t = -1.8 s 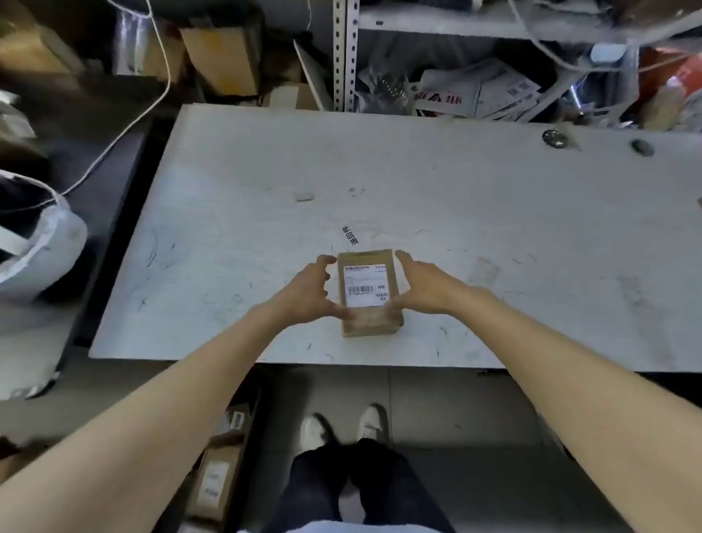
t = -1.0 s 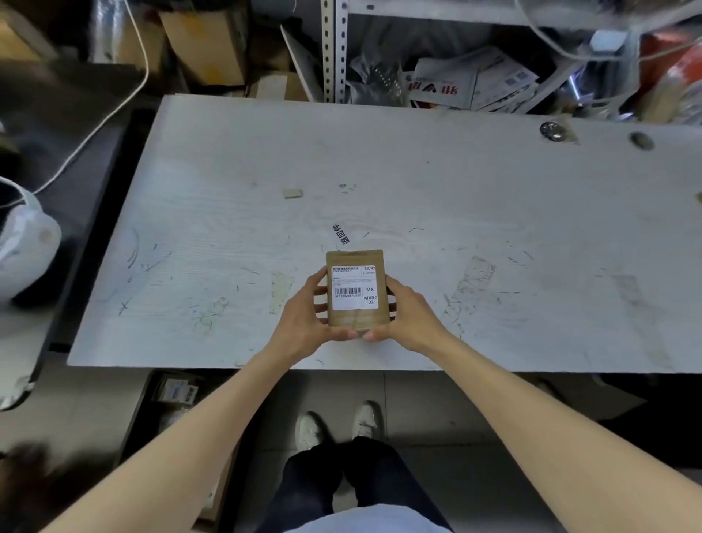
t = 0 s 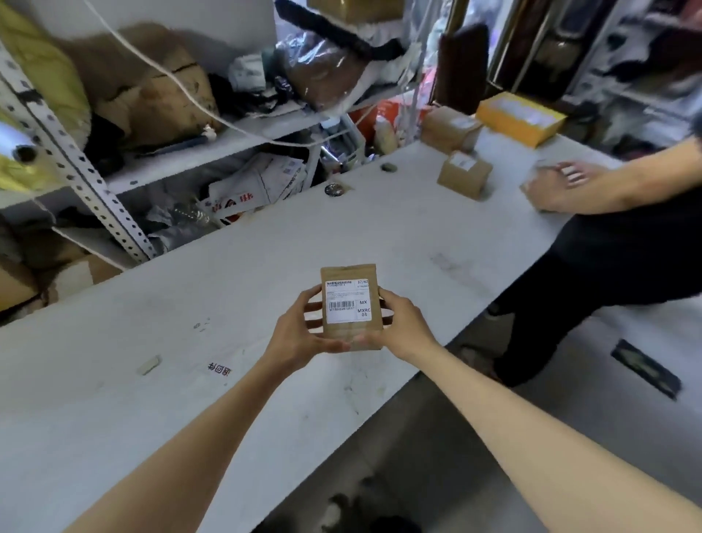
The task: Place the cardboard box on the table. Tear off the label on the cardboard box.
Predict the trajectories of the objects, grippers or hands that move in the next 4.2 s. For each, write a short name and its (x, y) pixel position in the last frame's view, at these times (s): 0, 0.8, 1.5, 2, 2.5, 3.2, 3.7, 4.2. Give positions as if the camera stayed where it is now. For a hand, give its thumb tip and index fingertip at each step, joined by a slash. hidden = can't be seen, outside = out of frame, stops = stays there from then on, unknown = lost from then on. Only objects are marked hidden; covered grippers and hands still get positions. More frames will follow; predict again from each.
small brown cardboard box: (351, 303) outside hidden hidden hidden hidden hidden hidden
white barcode shipping label: (348, 301) outside hidden hidden hidden hidden hidden hidden
left hand: (353, 344)/(326, 285) outside unknown
right hand: (349, 336)/(359, 288) outside unknown

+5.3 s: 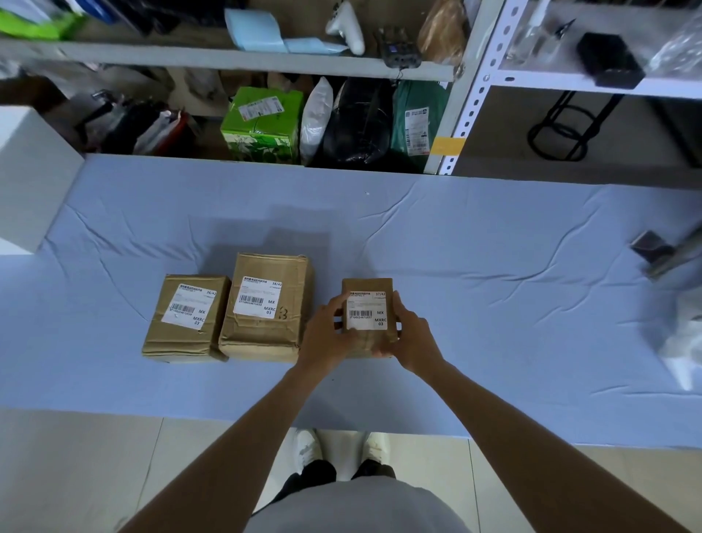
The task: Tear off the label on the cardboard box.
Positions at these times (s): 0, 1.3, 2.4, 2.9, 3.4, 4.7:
left hand: (359, 331)/(350, 295) (346, 328)/(357, 307) (350, 322)/(351, 294) (349, 333)/(348, 303) (351, 333)/(350, 297) (349, 291)/(345, 291)
right hand: (378, 335)/(395, 287) (379, 344)/(396, 288) (379, 343)/(395, 288) (382, 342)/(395, 288) (383, 336)/(396, 288) (376, 350)/(395, 290)

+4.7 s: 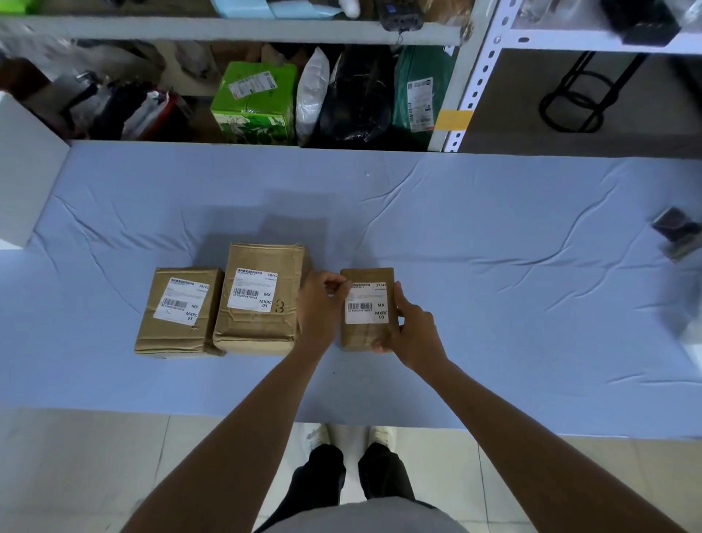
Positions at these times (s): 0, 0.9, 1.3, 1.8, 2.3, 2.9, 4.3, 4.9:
left hand: (348, 281)/(344, 282) (334, 303)/(332, 278) (363, 311)/(349, 287) (350, 293)/(347, 287) (349, 288)/(347, 285) (345, 287)/(347, 290) (343, 292)/(343, 294) (343, 292)/(342, 296)
right hand: (378, 342)/(398, 279) (377, 341)/(400, 278) (380, 335)/(399, 279) (381, 337)/(399, 276) (375, 349)/(395, 281) (381, 347)/(400, 274) (376, 361)/(391, 283) (379, 361)/(391, 281)

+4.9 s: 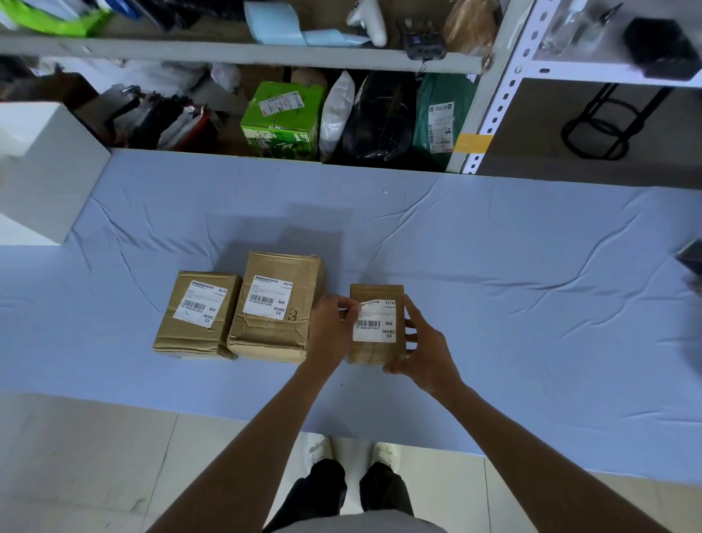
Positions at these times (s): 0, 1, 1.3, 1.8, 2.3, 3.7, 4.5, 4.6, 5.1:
left hand: (355, 304)/(354, 309) (355, 306)/(355, 309) (356, 305)/(356, 310) (355, 304)/(354, 309) (357, 304)/(358, 311) (361, 309)/(362, 318) stops

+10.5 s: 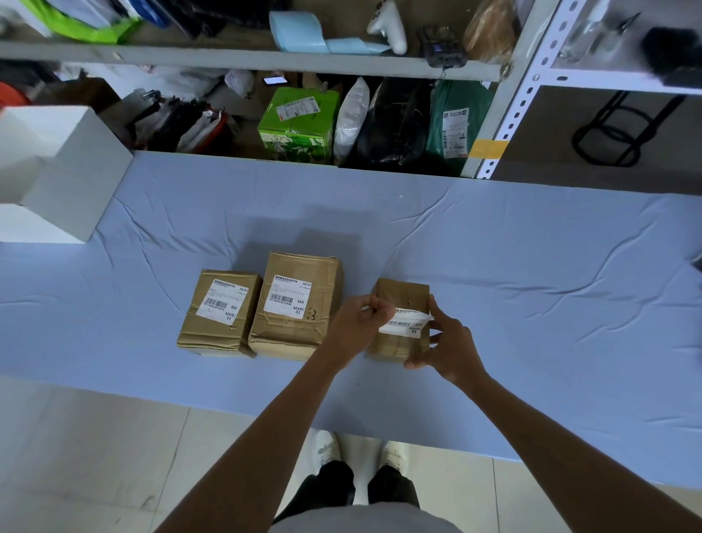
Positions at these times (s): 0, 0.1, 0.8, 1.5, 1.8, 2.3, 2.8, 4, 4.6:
small brown cardboard box: (399, 320) (400, 320) (400, 322) (400, 322) (399, 323) (405, 318) (409, 322) (409, 333) (410, 339)
white barcode shipping label: (405, 322) (405, 322) (408, 326) (408, 326) (407, 321) (401, 310) (394, 308) (386, 306) (387, 309)
left hand: (395, 309)/(394, 314) (397, 309)/(395, 314) (399, 314)/(396, 321) (399, 311)/(400, 318) (398, 308)/(397, 316) (377, 301)/(384, 307) (368, 303)/(366, 306) (361, 305)/(373, 309) (361, 306)/(376, 312)
right hand: (407, 370)/(426, 297) (407, 370)/(426, 297) (408, 373)/(431, 301) (407, 375)/(429, 302) (406, 374)/(426, 303) (410, 368)/(435, 292) (396, 346)/(442, 278) (405, 319)/(427, 293) (431, 309)/(432, 293)

